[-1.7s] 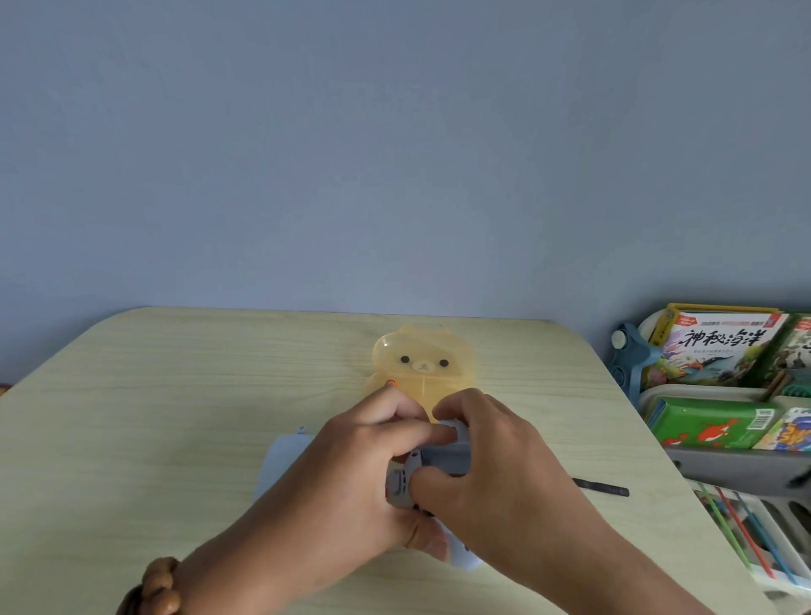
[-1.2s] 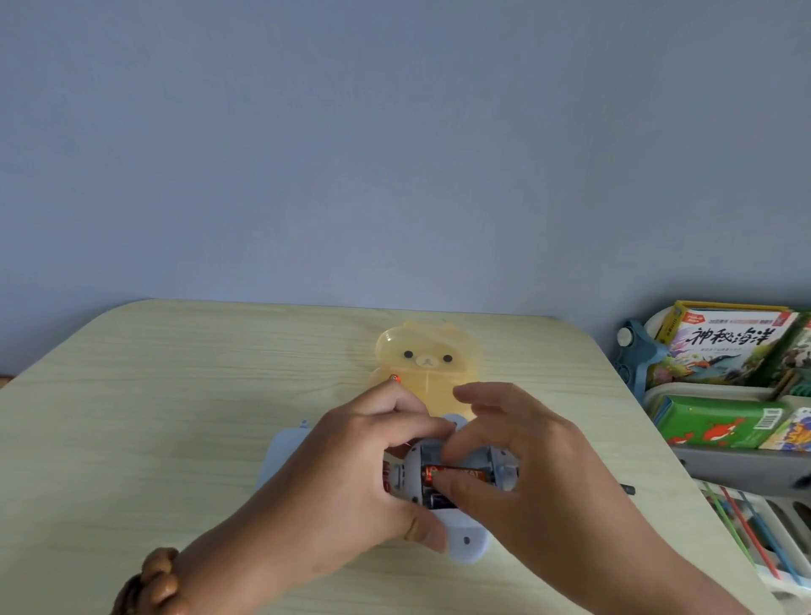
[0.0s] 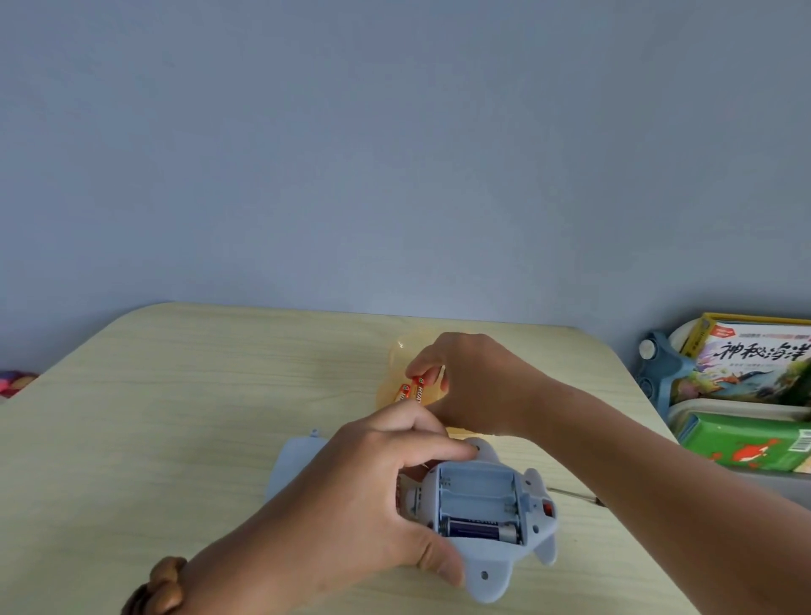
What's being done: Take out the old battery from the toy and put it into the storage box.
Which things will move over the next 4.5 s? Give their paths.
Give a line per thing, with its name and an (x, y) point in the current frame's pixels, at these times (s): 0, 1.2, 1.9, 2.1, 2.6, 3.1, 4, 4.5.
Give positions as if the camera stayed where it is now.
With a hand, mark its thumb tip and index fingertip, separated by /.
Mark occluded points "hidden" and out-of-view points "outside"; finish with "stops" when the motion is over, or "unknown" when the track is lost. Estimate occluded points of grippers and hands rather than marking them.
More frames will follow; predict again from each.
light blue plastic toy: (478, 516) (492, 514) (511, 500) (513, 499) (514, 499) (514, 498) (509, 520) (485, 509)
orange battery: (418, 388) hidden (419, 411) stops
dark blue battery: (480, 530) hidden hidden hidden hidden hidden (495, 529) (420, 421)
left hand: (479, 586)/(492, 452) (519, 508)/(499, 451) (526, 506)/(499, 427) (529, 518)/(501, 433) (519, 501)/(495, 427) (528, 503)/(496, 433) (530, 536)/(517, 514) (437, 368)/(435, 363)
right hand: (413, 409)/(404, 370) outside/(479, 472) (494, 598)/(492, 460) (498, 600)/(492, 464) (494, 598)/(495, 462) (492, 600)/(491, 458) (516, 589)/(499, 461) (491, 597)/(494, 462)

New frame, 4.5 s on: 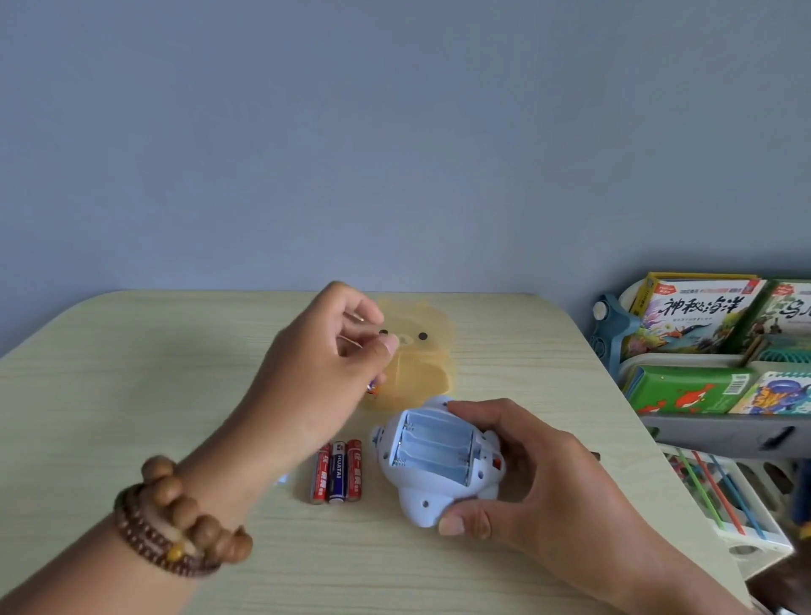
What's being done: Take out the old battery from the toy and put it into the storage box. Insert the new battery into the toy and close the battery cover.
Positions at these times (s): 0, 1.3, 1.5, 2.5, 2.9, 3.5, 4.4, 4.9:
dark blue battery: (373, 384) (389, 377) stops
red battery: (321, 473) (321, 473) (321, 473) (442, 386) (445, 415) (457, 437) (423, 435) (435, 435)
left hand: (389, 333)/(385, 328) (391, 395)/(408, 356) (358, 411)/(371, 366) (446, 408)/(464, 370) (447, 425)/(473, 399) (441, 431)/(448, 438) (467, 541)/(456, 406) (357, 539)/(381, 368)
right hand: (442, 537)/(446, 418) (441, 542)/(444, 418) (444, 542)/(445, 419) (442, 541)/(446, 418) (442, 534)/(449, 425) (445, 534)/(448, 415) (459, 499)/(437, 430) (488, 489)/(465, 430)

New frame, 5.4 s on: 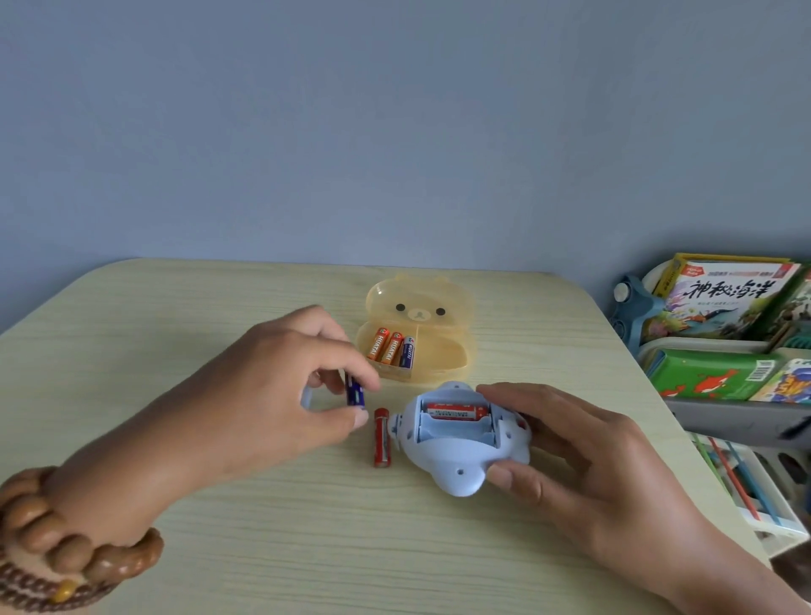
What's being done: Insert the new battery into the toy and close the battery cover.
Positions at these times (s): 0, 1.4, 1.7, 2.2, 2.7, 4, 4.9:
light blue plastic toy: (459, 435) (465, 441) (460, 437) (460, 441) (461, 435) (468, 448) (461, 442)
red battery: (456, 411) (473, 409) (463, 409) (459, 410) (458, 408) hidden (459, 413)
blue and silver battery: (355, 391) (475, 424) (461, 428) (461, 431) (460, 426) hidden (461, 434)
red battery: (381, 437) (381, 437) (381, 437) (381, 437) (387, 436) (495, 445) (468, 457)
left hand: (375, 423)/(386, 391) (490, 441)/(455, 412) (452, 407)/(442, 369) (449, 432)/(437, 394) (406, 484)/(409, 406) (483, 449)/(505, 449) (473, 507)/(470, 379)
right hand: (495, 461)/(487, 391) (495, 477)/(491, 390) (493, 481)/(491, 391) (494, 482)/(488, 394) (493, 485)/(489, 393) (492, 478)/(487, 395) (503, 449)/(489, 400)

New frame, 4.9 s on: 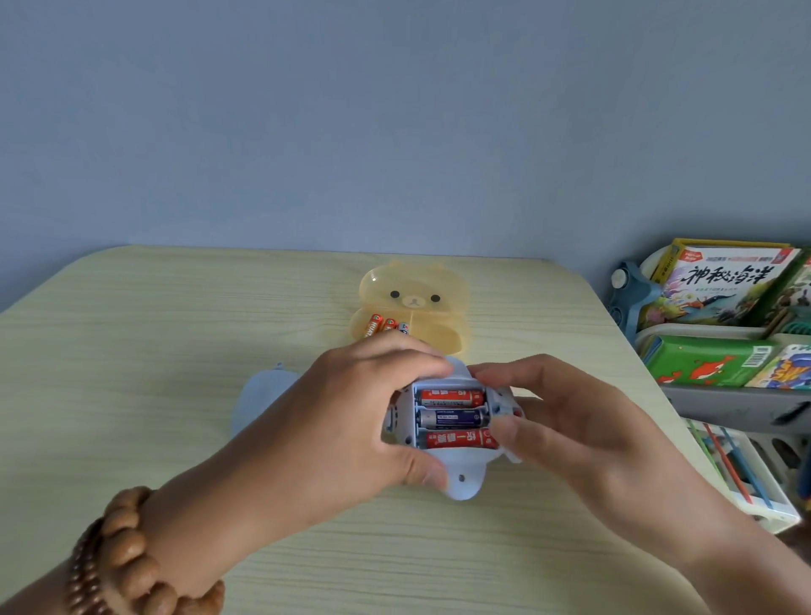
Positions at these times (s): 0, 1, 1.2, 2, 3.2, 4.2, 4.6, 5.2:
light blue plastic toy: (454, 426) (445, 429) (446, 428) (455, 432) (450, 435) (435, 438) stops
light blue battery cover: (260, 398) (260, 398) (260, 398) (446, 382) (450, 411) (424, 427) (427, 429) (429, 431)
black-handled screwdriver: hidden hidden hidden hidden hidden (566, 411) (579, 376) (536, 396)
blue and silver battery: (452, 417) (443, 422) (444, 421) (470, 416) hidden hidden hidden hidden
left hand: (465, 491)/(463, 363) (434, 487)/(429, 353) (329, 382)/(296, 321) (457, 431)/(478, 333) (462, 459)/(473, 369) (464, 481)/(458, 388) (462, 484)/(463, 398) (464, 484)/(468, 377)
right hand: (496, 433)/(482, 385) (476, 490)/(469, 394) (477, 487)/(472, 390) (468, 480)/(470, 386) (504, 377)/(482, 394) (564, 381)/(564, 361) (583, 394)/(587, 397) (550, 399)/(540, 403)

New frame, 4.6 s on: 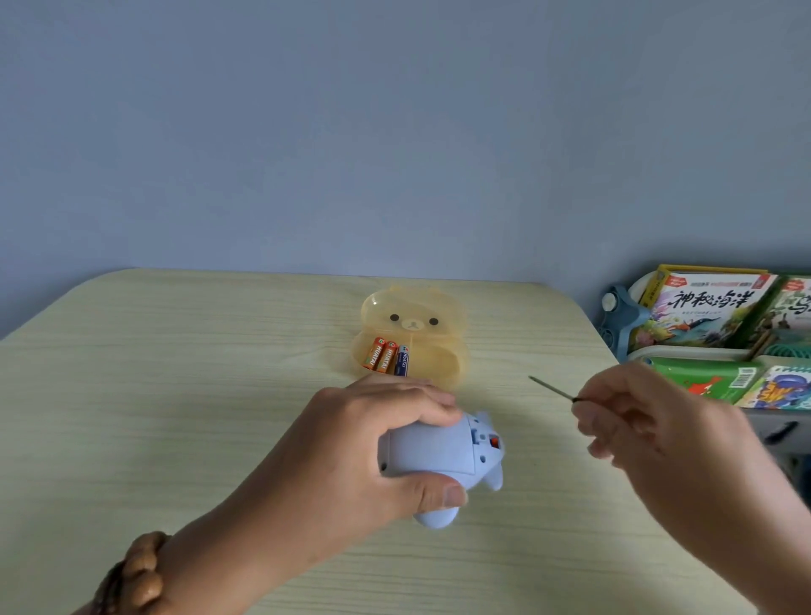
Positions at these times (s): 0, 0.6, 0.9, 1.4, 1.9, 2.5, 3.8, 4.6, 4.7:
black-handled screwdriver: (573, 398) (533, 418) (515, 412) (502, 412) (512, 410) (509, 415) (502, 421) (576, 414) (576, 424)
left hand: (464, 504)/(463, 420) (465, 504)/(468, 400) (469, 504)/(472, 405) (477, 504)/(478, 406) (475, 505)/(479, 409) (475, 503)/(478, 412) (475, 504)/(477, 405) (464, 498)/(466, 418) (468, 503)/(465, 414)
right hand: (577, 416)/(581, 418) (545, 421)/(537, 425) (519, 390)/(515, 412) (487, 381)/(444, 364) (481, 398)/(442, 348) (487, 384)/(437, 341) (507, 416)/(458, 403) (551, 419)/(547, 404) (551, 427)/(551, 418)

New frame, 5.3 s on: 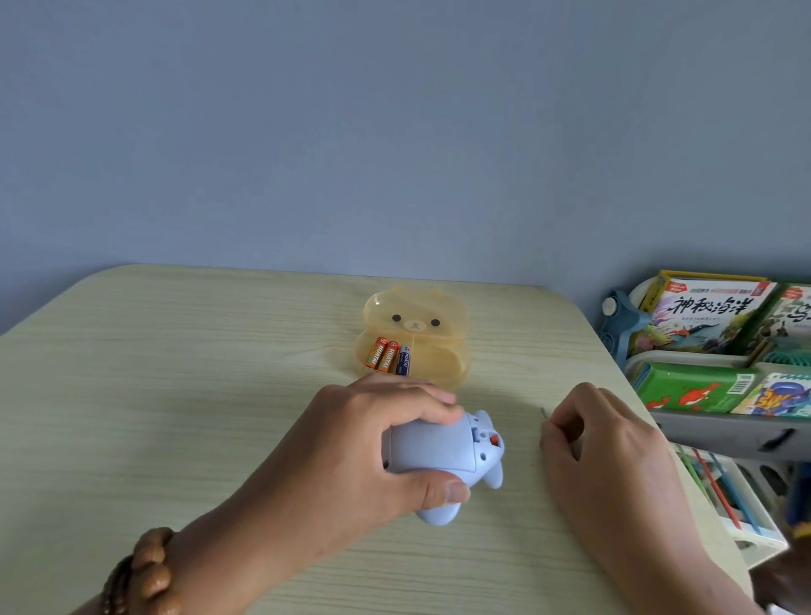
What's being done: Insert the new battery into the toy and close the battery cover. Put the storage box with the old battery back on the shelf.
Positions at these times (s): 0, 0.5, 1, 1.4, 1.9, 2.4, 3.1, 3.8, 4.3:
light blue plastic toy: (438, 457) (431, 448) (417, 400) (378, 229) (367, 265) (368, 280) (359, 280) stops
yellow bear storage box: (413, 339) (413, 339) (413, 339) (413, 339) (413, 339) (412, 340) (399, 405) (388, 512) (389, 508)
black-handled screwdriver: (547, 416) (555, 427) (562, 438) (569, 447) (569, 447) (569, 447) hidden hidden hidden
orange battery: (389, 358) (389, 358) (389, 358) (389, 358) (389, 358) (381, 353) (362, 438) (359, 531) hidden
orange battery: (376, 354) (376, 354) (376, 354) (376, 354) (376, 354) (371, 348) (350, 431) (340, 523) hidden
dark blue battery: (403, 360) (403, 360) (403, 360) (403, 360) (403, 360) (393, 360) (377, 444) (378, 536) (379, 525)
left hand: (469, 500)/(466, 406) (463, 468)/(448, 388) (415, 443)/(413, 330) (373, 228)/(373, 204) (354, 271)/(352, 246) (361, 287)/(354, 263) (337, 523)/(346, 452) (343, 613)/(311, 460) (344, 589)/(361, 453)
right hand: (554, 432)/(561, 442) (468, 485)/(459, 412) (449, 467)/(441, 364) (395, 249)/(395, 214) (377, 283)/(377, 251) (422, 298)/(422, 283) (403, 341)/(400, 334) (410, 490)/(411, 483) (414, 577)/(406, 489)

